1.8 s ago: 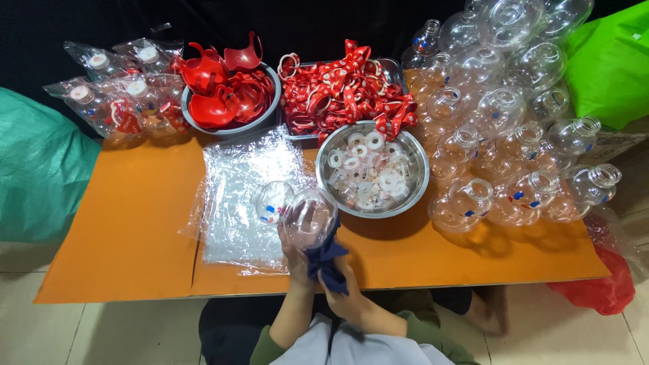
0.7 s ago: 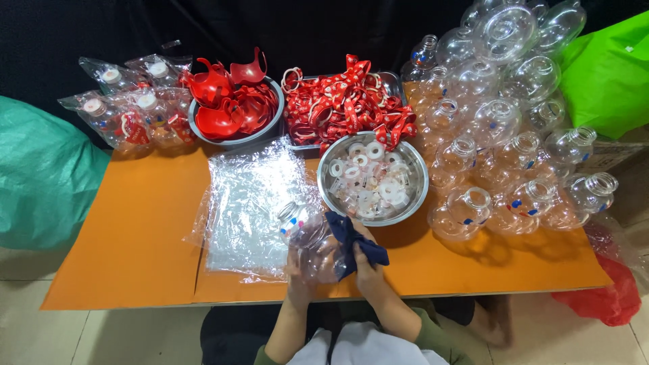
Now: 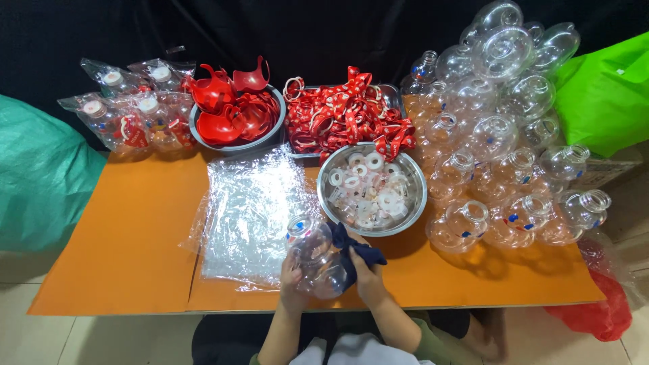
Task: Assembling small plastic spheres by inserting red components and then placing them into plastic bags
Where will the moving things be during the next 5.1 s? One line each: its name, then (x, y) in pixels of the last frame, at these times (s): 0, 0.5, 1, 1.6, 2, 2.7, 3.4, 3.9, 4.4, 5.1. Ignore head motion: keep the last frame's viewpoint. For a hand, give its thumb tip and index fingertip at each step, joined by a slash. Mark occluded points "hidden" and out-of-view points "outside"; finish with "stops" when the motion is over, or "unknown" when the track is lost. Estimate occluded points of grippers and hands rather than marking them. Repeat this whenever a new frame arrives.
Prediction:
clear snowman-shaped plastic bottle: (318, 260) (302, 240) (313, 247) (314, 247) (312, 238) (311, 239) (306, 247) (303, 244) (307, 258) (296, 254)
dark blue cloth: (352, 251) (327, 261) (334, 251) (332, 250) (322, 251) (323, 271) (336, 261) (324, 266) (343, 247) (332, 273)
left hand: (304, 273)/(313, 238) (300, 257)/(300, 228) (327, 267)/(320, 237) (321, 266)/(317, 238) (314, 263)/(314, 243) (310, 258)/(303, 233) (306, 265)/(300, 237) (306, 264)/(305, 240) (299, 273)/(290, 233) (280, 268)/(283, 231)
right hand: (351, 252)/(344, 235) (320, 271)/(317, 250) (328, 255)/(326, 221) (326, 256)/(323, 224) (318, 265)/(313, 232) (314, 280)/(311, 260) (330, 261)/(329, 250) (315, 269)/(312, 254) (340, 243)/(337, 233) (320, 278)/(319, 258)

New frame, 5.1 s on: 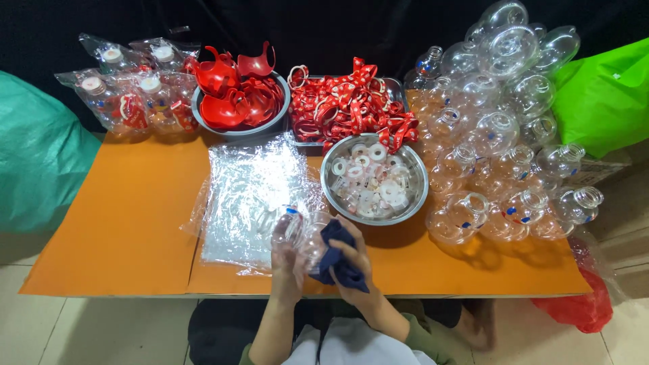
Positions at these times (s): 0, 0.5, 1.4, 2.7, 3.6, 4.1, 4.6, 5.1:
clear snowman-shaped plastic bottle: (301, 239) (311, 258) (323, 271) (281, 231) (305, 249) (315, 266) (317, 264) (334, 289)
dark blue cloth: (339, 259) (345, 251) (354, 245) (308, 260) (336, 229) (345, 249) (339, 247) (354, 243)
left hand: (286, 252)/(287, 216) (306, 270)/(306, 232) (304, 275)/(321, 244) (248, 242)/(283, 225) (278, 264)/(295, 224) (318, 262)/(321, 237) (329, 259)/(322, 243) (318, 284)/(340, 267)
right hand: (326, 264)/(327, 243) (338, 251)/(335, 236) (343, 238)/(335, 237) (304, 276)/(303, 247) (339, 229)/(326, 215) (335, 259)/(326, 232) (331, 258)/(332, 217) (355, 244)/(336, 237)

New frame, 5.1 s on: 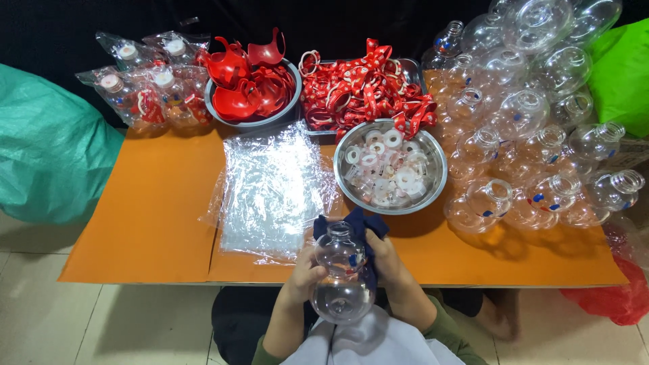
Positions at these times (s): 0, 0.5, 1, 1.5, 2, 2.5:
clear snowman-shaped plastic bottle: (342, 277) (321, 268) (320, 268) (328, 251) (310, 228) (321, 223)
dark blue cloth: (363, 231) (357, 243) (356, 255) (340, 239) (374, 246) (381, 246)
left hand: (325, 272)/(348, 255) (299, 251)/(325, 243) (299, 259)/(334, 239) (319, 237)/(332, 247) (271, 228)/(307, 216) (292, 217)/(316, 203)
right hand: (364, 231)/(345, 225) (337, 245)/(337, 239) (336, 257)/(348, 258) (322, 259)/(335, 244) (378, 231)/(390, 239) (386, 223)/(385, 239)

